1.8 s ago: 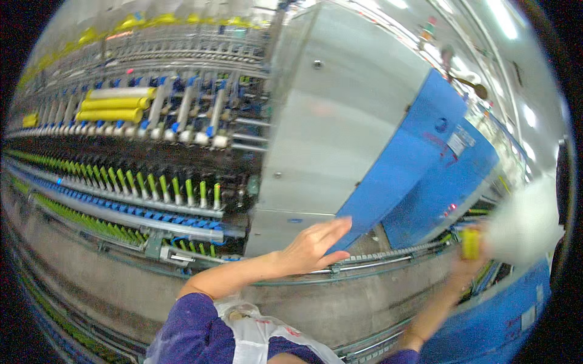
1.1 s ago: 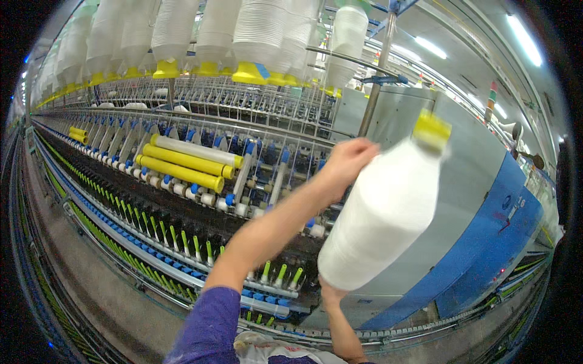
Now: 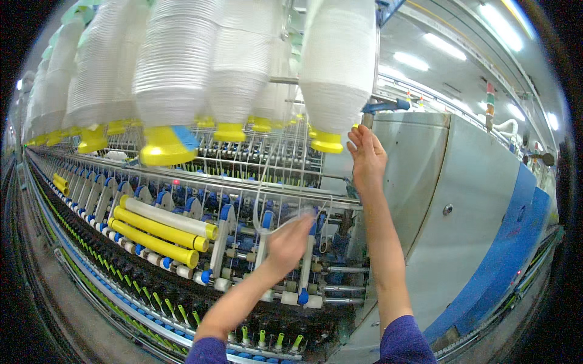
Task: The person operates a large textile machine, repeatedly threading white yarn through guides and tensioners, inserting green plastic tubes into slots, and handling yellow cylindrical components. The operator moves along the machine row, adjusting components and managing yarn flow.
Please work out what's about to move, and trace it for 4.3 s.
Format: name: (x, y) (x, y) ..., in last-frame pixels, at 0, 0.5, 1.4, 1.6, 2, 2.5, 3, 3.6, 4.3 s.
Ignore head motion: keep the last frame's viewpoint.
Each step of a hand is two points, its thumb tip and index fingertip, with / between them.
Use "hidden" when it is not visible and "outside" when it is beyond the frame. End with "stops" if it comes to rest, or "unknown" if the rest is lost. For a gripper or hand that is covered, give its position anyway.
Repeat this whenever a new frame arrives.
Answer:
white roving strand: (262, 214) (279, 225) (303, 240) (308, 236) (309, 234) (307, 240) (246, 264) (273, 261) hidden
left hand: (305, 227)/(310, 216) (379, 109)/(369, 90) (304, 226)/(306, 233) (309, 236)/(309, 242) (314, 233)/(316, 241) (301, 278)/(300, 278) (139, 237)/(156, 242) (270, 233)/(271, 241) (274, 341)/(273, 352)
right hand: (361, 134)/(357, 126) (368, 96)/(356, 92) (318, 209)/(306, 218) (306, 222)/(305, 226) (311, 225)/(310, 227) (326, 237)/(329, 240) (313, 248)/(317, 249) (310, 250)/(315, 253) (314, 252)/(317, 256)

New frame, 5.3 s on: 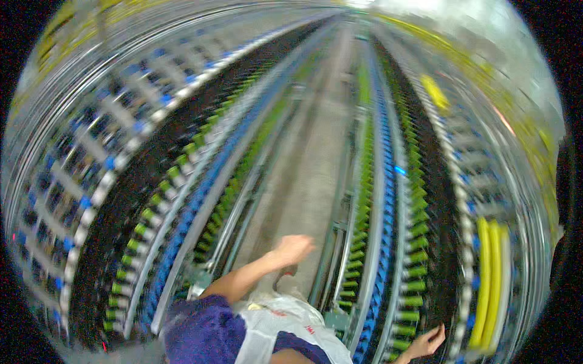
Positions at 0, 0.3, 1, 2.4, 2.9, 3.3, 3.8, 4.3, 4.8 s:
green spindle tube with white yarn: hidden hidden hidden hidden hidden (414, 160) (414, 160) (422, 156) (422, 131)
left hand: (313, 249)/(306, 246) (282, 195)/(279, 198) (141, 94)/(137, 80) (170, 99)/(163, 101) (318, 89)/(316, 88) (362, 115)/(360, 115) (401, 177)/(403, 178) (426, 155)/(427, 154) (425, 127)/(427, 132)
right hand: (440, 328)/(446, 325) (386, 188)/(387, 184) (294, 118)/(293, 114) (279, 114)/(278, 112) (346, 116)/(346, 114) (378, 132)/(380, 133) (393, 163)/(394, 164) (410, 164)/(418, 166) (421, 144)/(410, 141)

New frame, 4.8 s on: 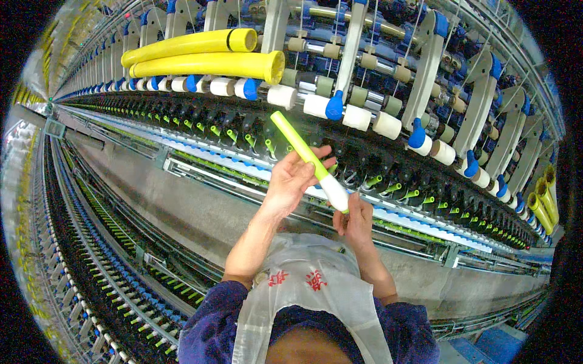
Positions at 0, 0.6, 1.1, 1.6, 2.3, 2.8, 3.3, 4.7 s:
green spindle tube with white yarn: (311, 162) (283, 158) (248, 214) (226, 197) (370, 174) (354, 176) (354, 176) hidden
left hand: (312, 163)/(317, 146) (291, 158)/(287, 149) (251, 221)/(254, 214) (231, 182)/(236, 181) (363, 179)/(360, 168) (347, 190)/(353, 179) (384, 152)/(386, 155) outside
right hand: (354, 192)/(332, 207) (324, 194)/(327, 188) (397, 182)/(394, 179) (339, 193)/(345, 182) (379, 155)/(372, 159) (354, 189)/(355, 193) (407, 102)/(411, 97) (285, 326)/(284, 325)

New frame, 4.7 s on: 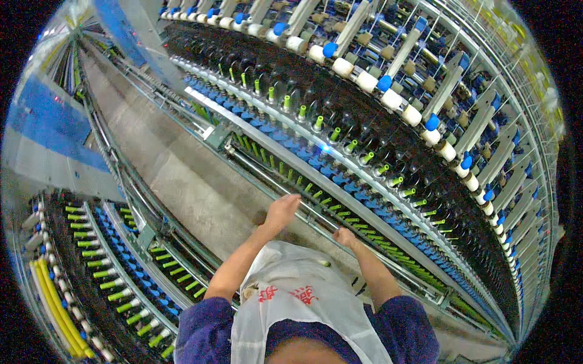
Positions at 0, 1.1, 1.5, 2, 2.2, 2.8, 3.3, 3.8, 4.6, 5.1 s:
green spindle tube with white yarn: (334, 136) (338, 131) (337, 97) (327, 89) (327, 95) (305, 134) (283, 140) (273, 143) (230, 131) (284, 116)
left hand: (297, 203)/(298, 198) (339, 146)/(338, 135) (338, 92)/(341, 86) (334, 97)/(344, 95) (334, 104)/(344, 101) (329, 148)/(334, 152) (289, 153)/(288, 150) (278, 157)/(278, 152) (237, 112)/(242, 119) (280, 124)/(282, 115)
right hand: (335, 235)/(335, 236) (304, 176)/(303, 176) (332, 173)/(360, 160) (355, 123)/(351, 119) (343, 119)/(340, 117) (390, 131)/(386, 132) (378, 150)/(379, 150) (381, 148)/(380, 146) (321, 163)/(325, 151) (338, 149)/(341, 146)

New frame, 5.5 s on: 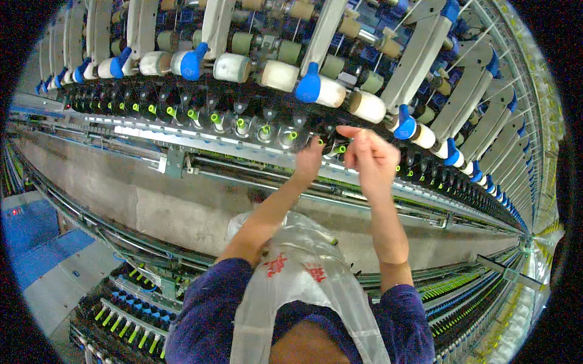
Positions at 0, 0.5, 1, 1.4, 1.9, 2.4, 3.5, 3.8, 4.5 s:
green spindle tube with white yarn: (320, 144) (290, 138) (290, 138) (290, 138) (290, 138) hidden hidden hidden hidden
left hand: (322, 151)/(321, 139) (291, 163)/(290, 168) (302, 190)/(302, 187) (348, 131)/(349, 126) (336, 204)/(336, 203) (369, 273)/(374, 269) (352, 263)/(355, 261) (331, 303)/(331, 303) outside
right hand: (359, 130)/(343, 128) (379, 134)/(364, 137) (318, 181)/(320, 188) (394, 72)/(393, 57) (376, 172)/(386, 174) (361, 288)/(394, 280) (326, 309)/(325, 309) (311, 315)/(311, 313) (246, 363)/(244, 362)

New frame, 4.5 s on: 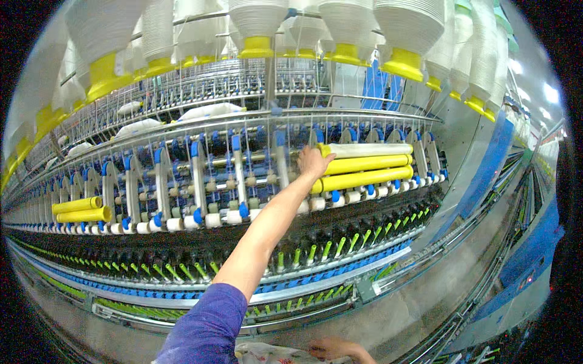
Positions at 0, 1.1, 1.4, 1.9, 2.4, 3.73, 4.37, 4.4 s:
long yellow roving tube: (366, 150) outside outside outside (119, 349) (27, 271) (26, 217) (25, 220)
left hand: (331, 157)/(318, 155) (98, 299)/(99, 288) (90, 322)/(90, 315) outside outside (88, 353)/(88, 347) (51, 318)/(54, 320) (48, 316)/(51, 318)
right hand: (309, 350)/(309, 348) (125, 306)/(123, 303) (104, 328)/(103, 326) outside (152, 343)/(152, 346) (43, 268)/(44, 275) (33, 209)/(35, 209) (33, 215)/(35, 215)

